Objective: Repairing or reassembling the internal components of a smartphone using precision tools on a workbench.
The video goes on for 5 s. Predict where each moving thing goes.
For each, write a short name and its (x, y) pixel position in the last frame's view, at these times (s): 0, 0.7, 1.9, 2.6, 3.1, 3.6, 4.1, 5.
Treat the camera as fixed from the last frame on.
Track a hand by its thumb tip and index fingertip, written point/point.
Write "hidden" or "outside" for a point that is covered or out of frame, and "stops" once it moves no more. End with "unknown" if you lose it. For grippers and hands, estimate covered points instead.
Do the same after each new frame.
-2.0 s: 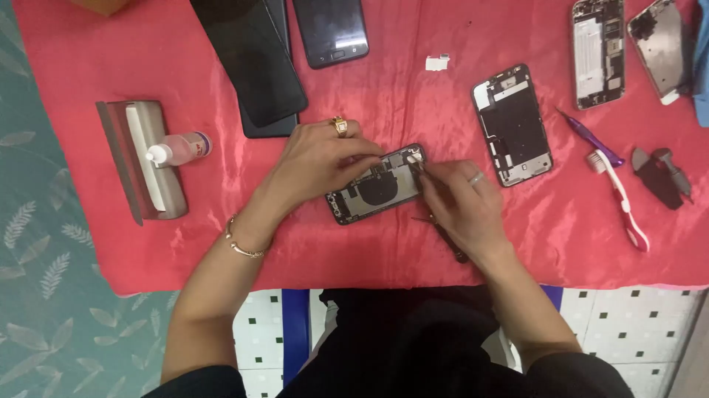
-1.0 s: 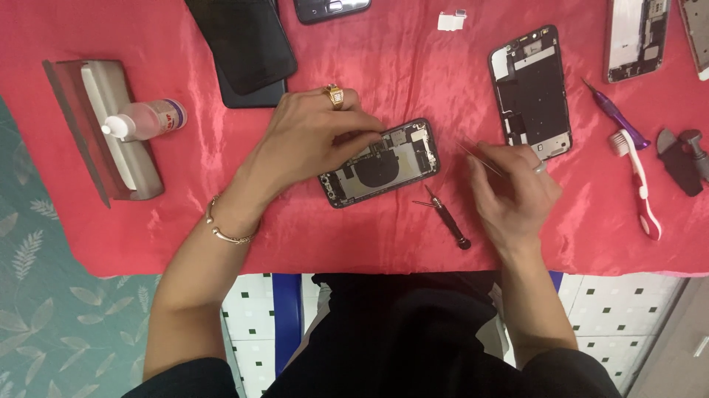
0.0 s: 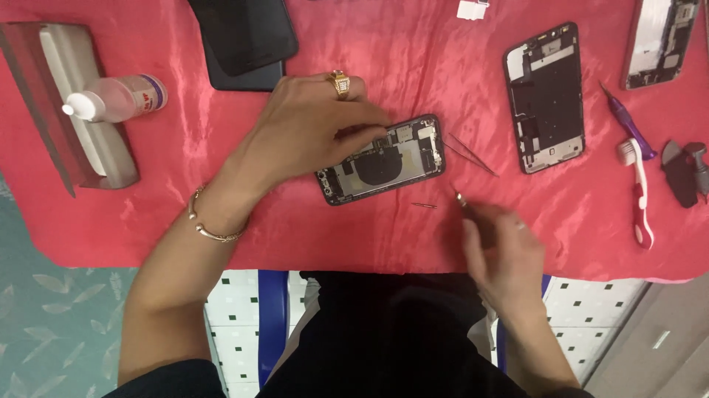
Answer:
black precision screwdriver with silver collar: (474, 217) (463, 169) (470, 202) (468, 206) (469, 207) (472, 208) (473, 206) (476, 215)
left hand: (383, 126)/(386, 120) (382, 119)/(383, 115) (409, 166)/(415, 151) (413, 169)/(416, 159) (411, 171)/(411, 165) (417, 173)/(412, 168) (418, 176)/(418, 169) (422, 180)/(422, 173)
right hand: (468, 224)/(475, 207) (458, 163)/(464, 145) (469, 202)/(474, 192) (466, 206)/(472, 196) (463, 206)/(470, 190) (460, 211)/(473, 182) (466, 204)/(470, 194) (469, 211)/(473, 198)

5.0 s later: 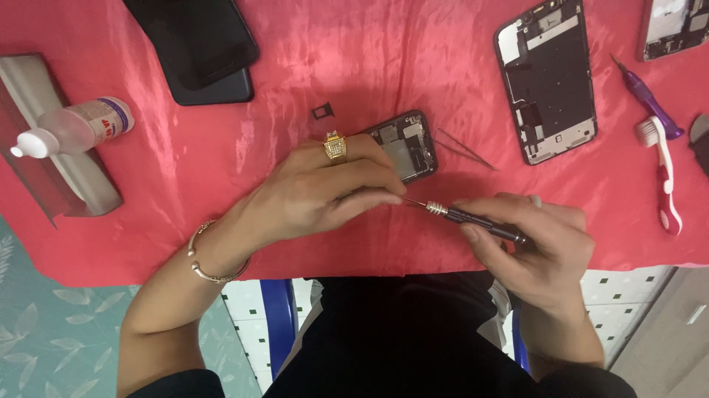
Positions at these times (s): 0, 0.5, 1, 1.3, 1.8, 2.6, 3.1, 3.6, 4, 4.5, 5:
right hand: (459, 223)/(463, 207) (460, 223)/(462, 205) (452, 223)/(462, 203) (457, 220)/(462, 201) (455, 223)/(460, 204) (451, 225)/(463, 205) (456, 228)/(463, 206) (456, 225)/(474, 210) (461, 231)/(484, 210) (457, 235)/(482, 215) (454, 231)/(468, 216)

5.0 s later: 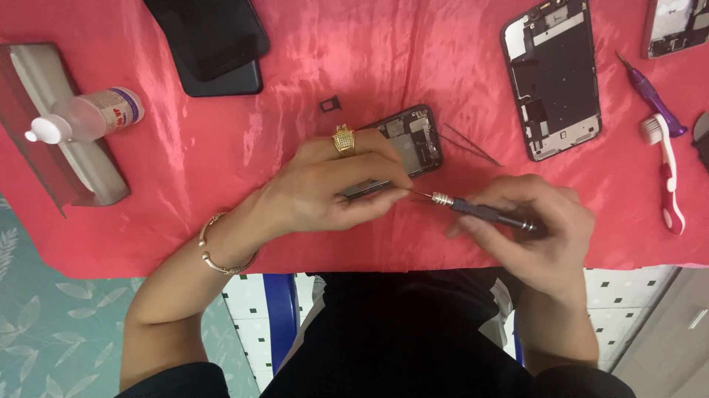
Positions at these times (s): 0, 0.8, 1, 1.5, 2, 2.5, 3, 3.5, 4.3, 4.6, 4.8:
black precision screwdriver with silver collar: (479, 211) (480, 203) (486, 198) (476, 158) (471, 156) (468, 153) (478, 160) (474, 178) (476, 181) stops
left hand: (406, 190)/(404, 183) (409, 193)/(406, 173) (406, 187)/(404, 163) (382, 136)/(388, 131) (363, 121)/(378, 129) (367, 125)/(377, 133) (395, 141)/(382, 129) (400, 163)/(399, 146) (397, 165)/(401, 151) (403, 169)/(403, 154) (401, 173)/(402, 159)
right hand: (460, 220)/(475, 205) (462, 208)/(480, 195) (466, 201)/(487, 188) (455, 156)/(463, 141) (455, 152)/(461, 146) (449, 154)/(458, 141) (464, 156)/(479, 152) (461, 176)/(475, 167) (462, 180)/(473, 168) (463, 181)/(472, 174) (467, 184)/(471, 174)

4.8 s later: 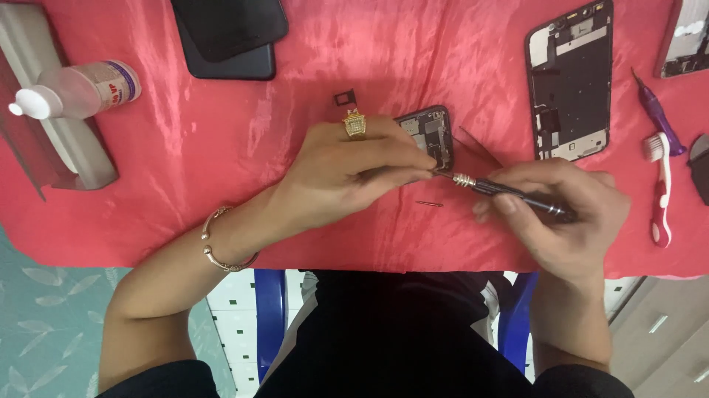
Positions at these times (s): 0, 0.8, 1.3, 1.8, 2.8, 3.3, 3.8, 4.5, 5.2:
black precision screwdriver with silver collar: (502, 192) (503, 206) (502, 207) (502, 203) (478, 210) (477, 212) (475, 212) (493, 216) (499, 213)
left hand: (428, 176)/(433, 162) (433, 195)/(435, 179) (433, 204)/(436, 186) (430, 190)/(439, 176) (428, 201)/(438, 188) (427, 200)/(442, 192) (430, 202)/(441, 194) (434, 206)/(440, 195) (435, 199)/(441, 196)
right hand: (493, 191)/(497, 181) (485, 216)/(494, 196) (499, 213)/(488, 194) (502, 207)/(488, 189) (496, 207)/(469, 202) (497, 209)/(465, 207) (498, 208)/(463, 203) (483, 226)/(500, 206) (494, 219)/(501, 205)

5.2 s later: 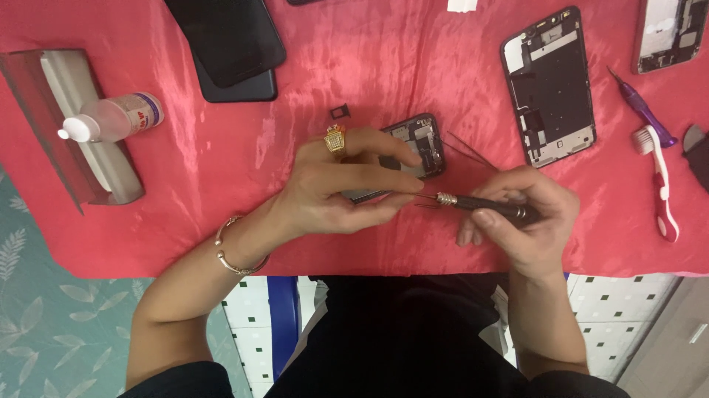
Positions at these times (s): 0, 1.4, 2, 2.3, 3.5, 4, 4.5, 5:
black precision screwdriver with silver collar: (480, 205) (463, 153) (452, 154) (451, 153) (445, 149) (441, 148) (432, 149) (426, 142)
left hand: (416, 192)/(419, 188) (412, 165)/(408, 142) (413, 168)/(409, 139) (413, 167)/(407, 139) (415, 175)/(403, 138) (408, 168)/(401, 139) (405, 172)/(396, 154) (411, 190)/(391, 158)
right hand: (475, 210)/(482, 197) (449, 155)/(456, 143) (436, 152)/(445, 140) (436, 151)/(442, 137) (435, 147)/(440, 134) (432, 145)/(436, 131) (427, 143)/(440, 138) (423, 139)/(443, 138)

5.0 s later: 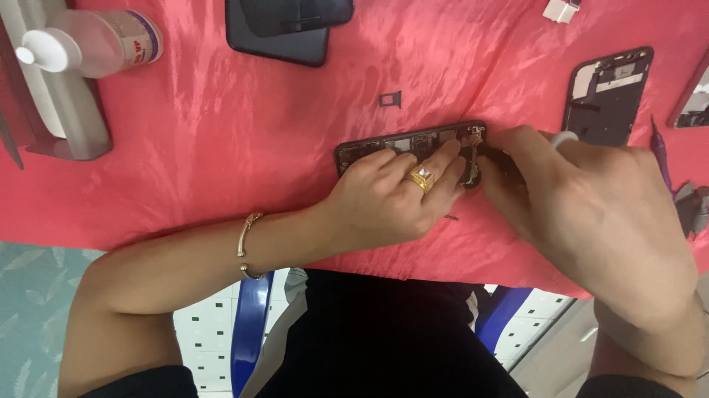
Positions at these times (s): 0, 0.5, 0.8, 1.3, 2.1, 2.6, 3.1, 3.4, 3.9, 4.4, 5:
black precision screwdriver with silver collar: (498, 158) (501, 154) (494, 154) (496, 151) (482, 155) (483, 158) (611, 191) (694, 213) (685, 206) (666, 205) (647, 195)
left hand: (474, 208)/(453, 166) (440, 179)/(447, 167) (462, 198)/(442, 165) (461, 213)/(439, 167) (442, 189)/(440, 171) (433, 205)/(432, 127) (475, 224)/(462, 135) (484, 188)/(496, 99) (529, 176)/(556, 86) (525, 126)/(527, 81) (521, 113)/(523, 78)
right hand: (495, 153)/(522, 159) (494, 136)/(539, 171) (490, 140)/(523, 160) (479, 125)/(540, 178) (476, 151)/(513, 160) (484, 149)/(528, 177) (454, 223)/(512, 179) (677, 205)/(693, 191) (682, 198)/(690, 192) (665, 195)/(666, 193) (647, 187)/(646, 185)

